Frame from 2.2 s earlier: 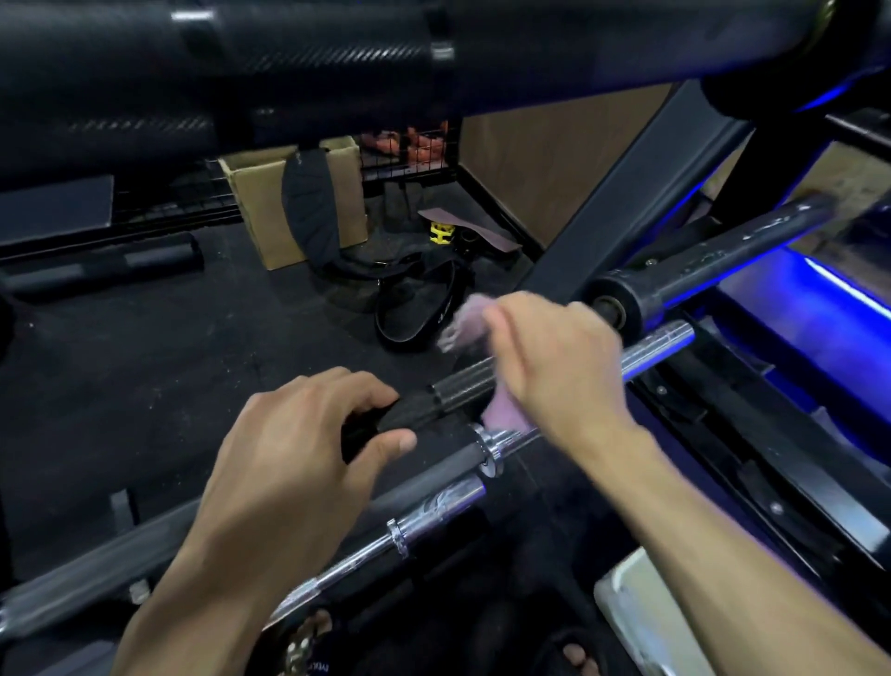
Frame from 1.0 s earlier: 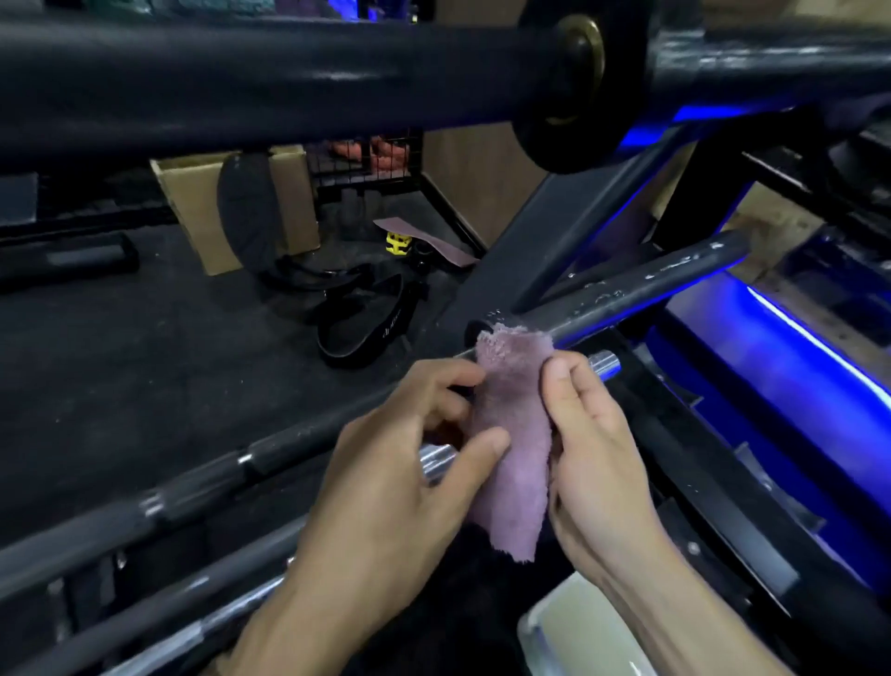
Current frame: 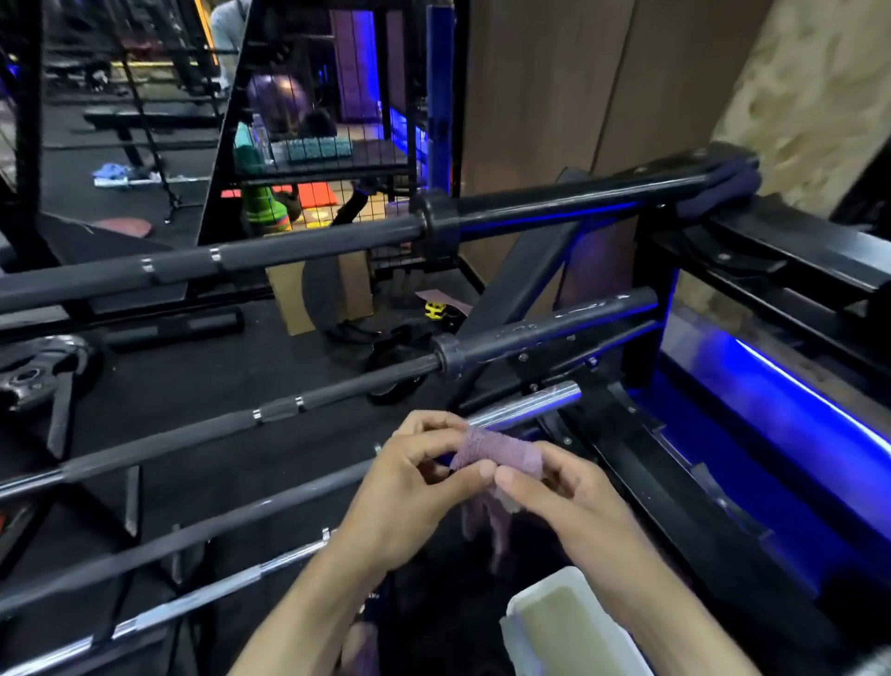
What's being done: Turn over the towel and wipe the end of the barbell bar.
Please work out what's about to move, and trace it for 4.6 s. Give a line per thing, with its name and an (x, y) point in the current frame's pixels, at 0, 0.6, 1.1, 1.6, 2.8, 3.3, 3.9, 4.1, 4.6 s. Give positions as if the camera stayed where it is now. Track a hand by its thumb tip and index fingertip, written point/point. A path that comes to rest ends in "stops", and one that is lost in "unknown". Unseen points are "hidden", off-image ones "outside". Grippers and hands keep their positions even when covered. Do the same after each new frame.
purple and grey towel: (496, 460) (487, 330) (445, 336) (442, 333) (444, 347) (443, 343) (446, 327) (460, 327) (439, 329)
black barbell: (365, 383) (391, 379) stops
left hand: (496, 466)/(497, 458) (433, 346)/(425, 342) (433, 345)/(433, 341) (433, 344)/(432, 333) (434, 347)/(434, 332) (435, 353)/(428, 354) (437, 352)/(431, 339) stops
right hand: (498, 478)/(490, 476) (484, 340)/(486, 324) (447, 344)/(440, 334) (448, 342)/(440, 332) (461, 373)/(453, 345) (451, 369)/(450, 343) (462, 337)/(449, 317) (476, 340)/(471, 316) (454, 347)/(446, 323)

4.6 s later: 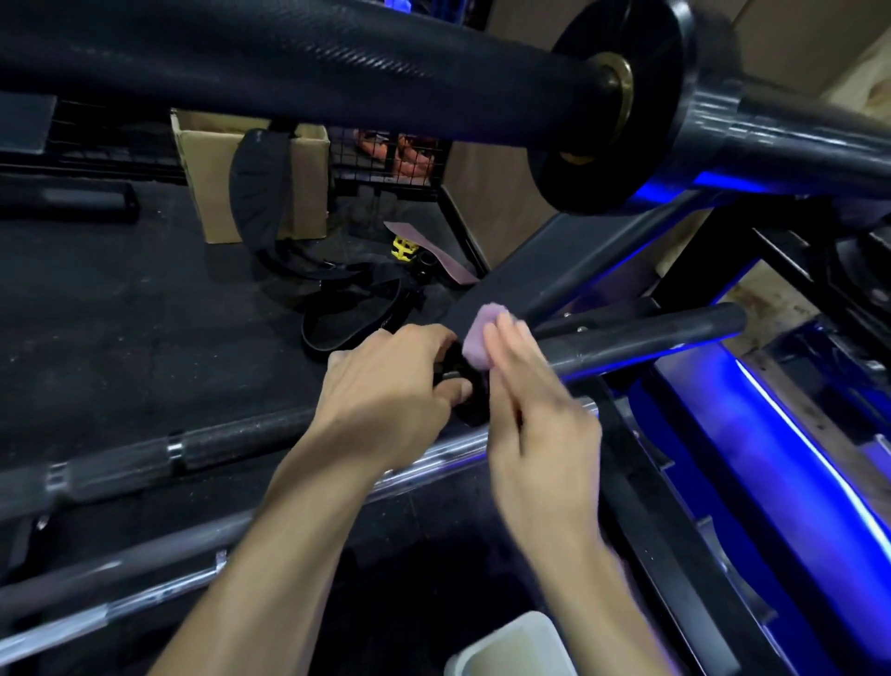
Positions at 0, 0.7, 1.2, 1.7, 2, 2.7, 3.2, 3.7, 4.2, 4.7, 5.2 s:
purple and grey towel: (482, 334) (492, 365) (469, 337) (516, 373) (481, 349) (559, 361) (489, 333) (496, 320) (497, 385) (476, 345) (520, 384)
left hand: (465, 373)/(461, 351) (463, 373)/(458, 344) (468, 373)/(473, 330) (471, 369)/(458, 335) (461, 372)/(463, 337) (469, 373)/(454, 332) (467, 374)/(468, 335) (479, 371)/(481, 332) (466, 370)/(459, 337) (456, 380)/(457, 360) (470, 377)/(461, 338)
right hand: (506, 376)/(496, 325) (504, 411)/(493, 373) (501, 355)/(466, 334) (532, 375)/(522, 355) (496, 293)/(500, 310) (605, 323)/(611, 331) (504, 310)/(520, 304) (513, 316)/(530, 309) (505, 347)/(520, 354) (491, 311)/(502, 320) (526, 377)/(546, 381)

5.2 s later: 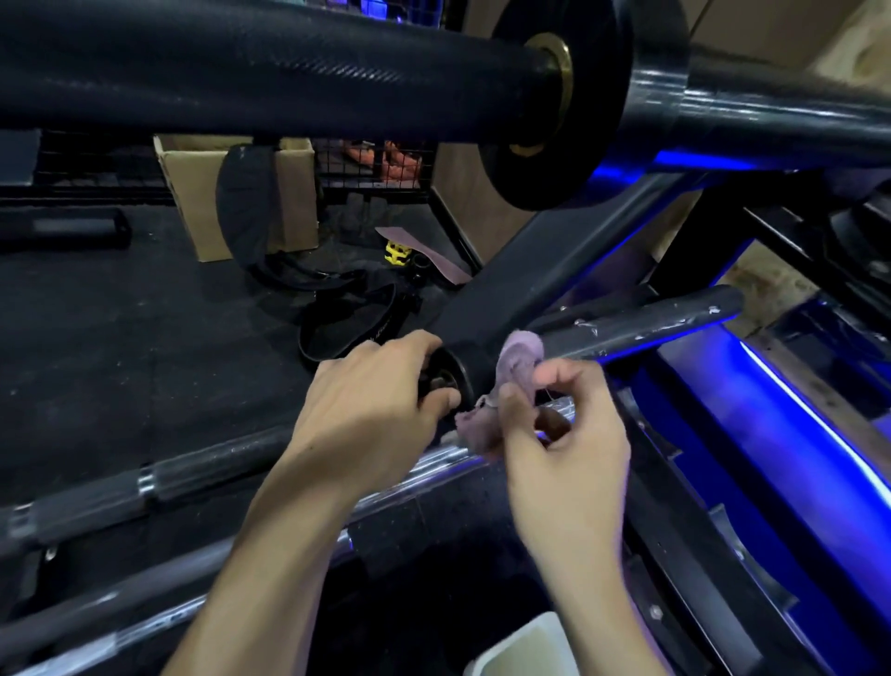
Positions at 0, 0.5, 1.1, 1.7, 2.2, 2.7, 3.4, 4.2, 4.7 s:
purple and grey towel: (505, 387) (501, 351) (535, 347) (444, 311) (472, 326) (512, 346) (503, 357) (488, 314) (471, 307)
left hand: (456, 383)/(446, 343) (455, 382)/(442, 343) (467, 394)/(446, 356) (500, 404)/(446, 352) (492, 428)/(441, 351) (497, 413)/(443, 349) (495, 399)/(441, 359) (500, 396)/(439, 325) (453, 395)/(442, 339)
right hand: (512, 380)/(532, 382) (521, 360)/(532, 364) (567, 339)/(575, 334) (475, 325)/(473, 309) (502, 326)/(506, 328) (542, 336)/(546, 335) (518, 360)/(522, 354) (525, 311)/(528, 309) (502, 298)/(509, 303)

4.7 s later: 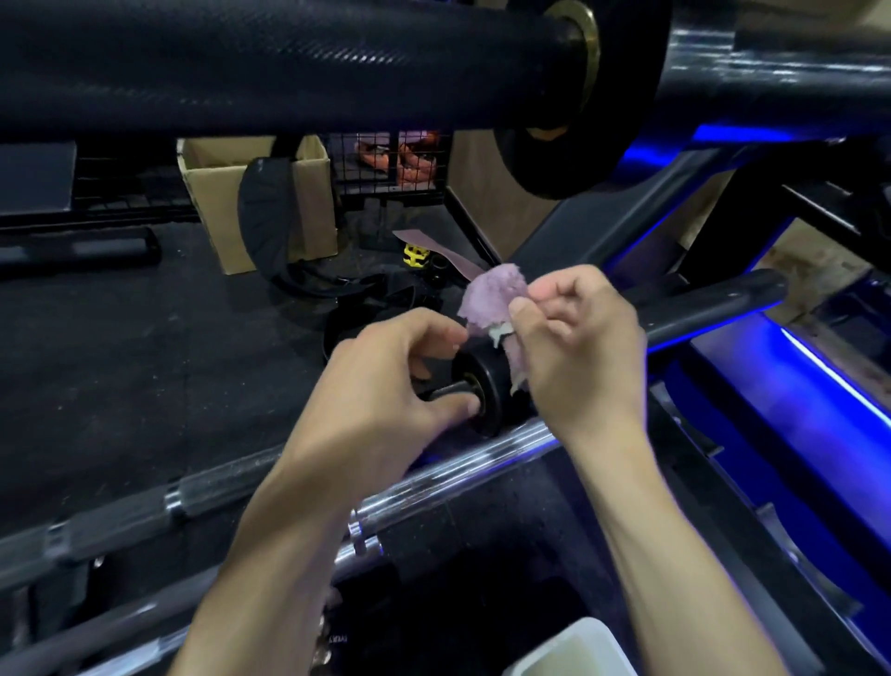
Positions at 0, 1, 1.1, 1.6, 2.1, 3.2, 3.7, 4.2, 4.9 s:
purple and grey towel: (494, 307) (399, 369) (425, 367) (441, 503) (438, 516) (474, 460) (498, 474) (573, 475) (639, 492)
black barbell: (393, 418) (368, 411) stops
left hand: (479, 399)/(465, 341) (377, 383)/(418, 352) (365, 386)/(412, 348) (354, 395)/(386, 383) (436, 500)/(435, 502) (479, 422)/(483, 434) (496, 442)/(495, 443) (537, 431)/(564, 427) (585, 418)/(616, 432)
right hand: (526, 296)/(534, 300) (438, 411)/(430, 405) (463, 419)/(454, 403) (463, 506)/(477, 509) (497, 464)/(507, 464) (516, 388)/(521, 405) (528, 415)/(524, 432) (617, 459)/(585, 450) (663, 530)/(630, 526)

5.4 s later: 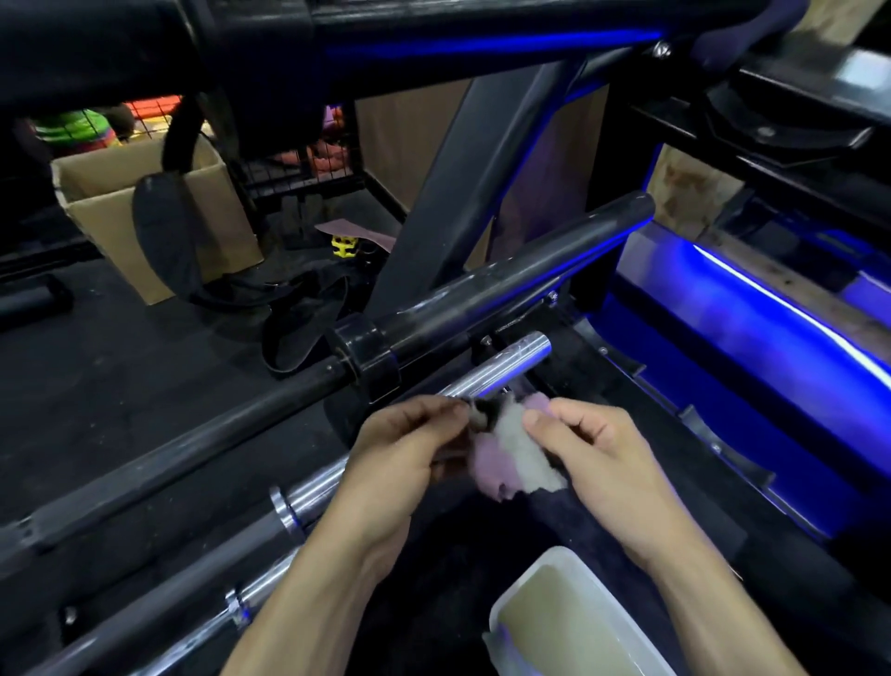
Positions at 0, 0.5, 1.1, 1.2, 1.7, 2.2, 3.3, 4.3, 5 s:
purple and grey towel: (511, 449) (445, 447) (492, 470) (512, 465) (515, 456) (494, 472) (504, 444) (538, 359) (447, 289)
black barbell: (276, 404) (276, 404) (276, 404) (276, 404) (276, 404) (276, 404) (276, 404) (300, 394) (309, 414)
left hand: (463, 416)/(483, 418) (401, 415)/(435, 408) (432, 391)/(449, 397) (431, 384)/(464, 407) (449, 417)/(446, 375) (482, 444)/(475, 469) (483, 427)/(504, 422) (395, 301)/(374, 261) (410, 365)/(360, 275)
right hand: (522, 413)/(547, 454) (496, 423)/(492, 428) (516, 422)/(493, 433) (543, 382)/(524, 407) (558, 386)/(541, 410) (524, 463)/(526, 452) (514, 444)/(500, 448) (540, 347)/(554, 337) (478, 328)/(433, 280)

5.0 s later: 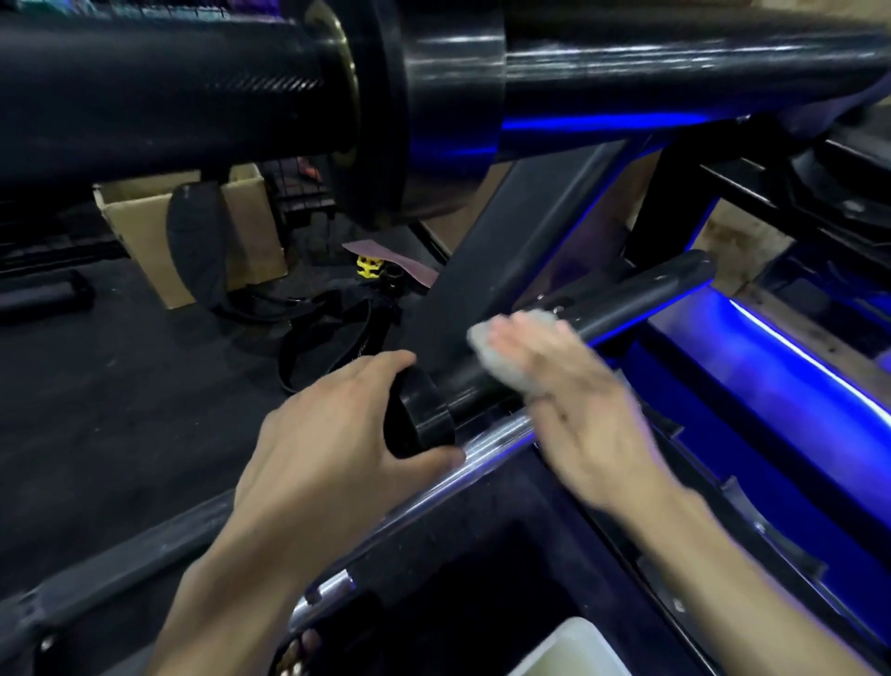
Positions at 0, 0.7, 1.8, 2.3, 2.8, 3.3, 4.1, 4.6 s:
purple and grey towel: (510, 348) (537, 343) (542, 331) (482, 354) (510, 361) (543, 339) (553, 322) (478, 350)
left hand: (474, 438)/(423, 329) (475, 454)/(434, 343) (468, 442)/(427, 324) (474, 453)/(425, 321) (419, 379)/(415, 328) (440, 402)/(421, 325) (450, 415)/(413, 320) (432, 391)/(415, 326)
right hand: (541, 394)/(496, 337) (547, 339)/(517, 321) (550, 332)/(532, 363) (472, 376)/(455, 362) (520, 376)/(497, 348) (552, 329)/(530, 313) (529, 345)/(512, 340) (454, 377)/(431, 358)

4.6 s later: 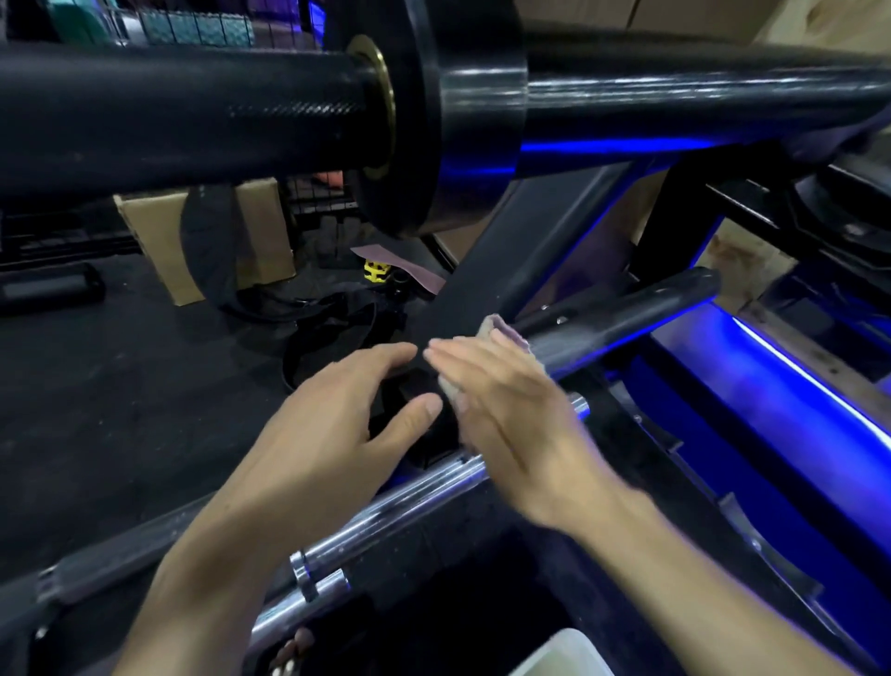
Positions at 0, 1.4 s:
purple and grey towel: (483, 355) (554, 334)
left hand: (438, 393)/(423, 330) (465, 408)/(437, 328)
right hand: (459, 381)/(437, 362) (559, 348)/(542, 343)

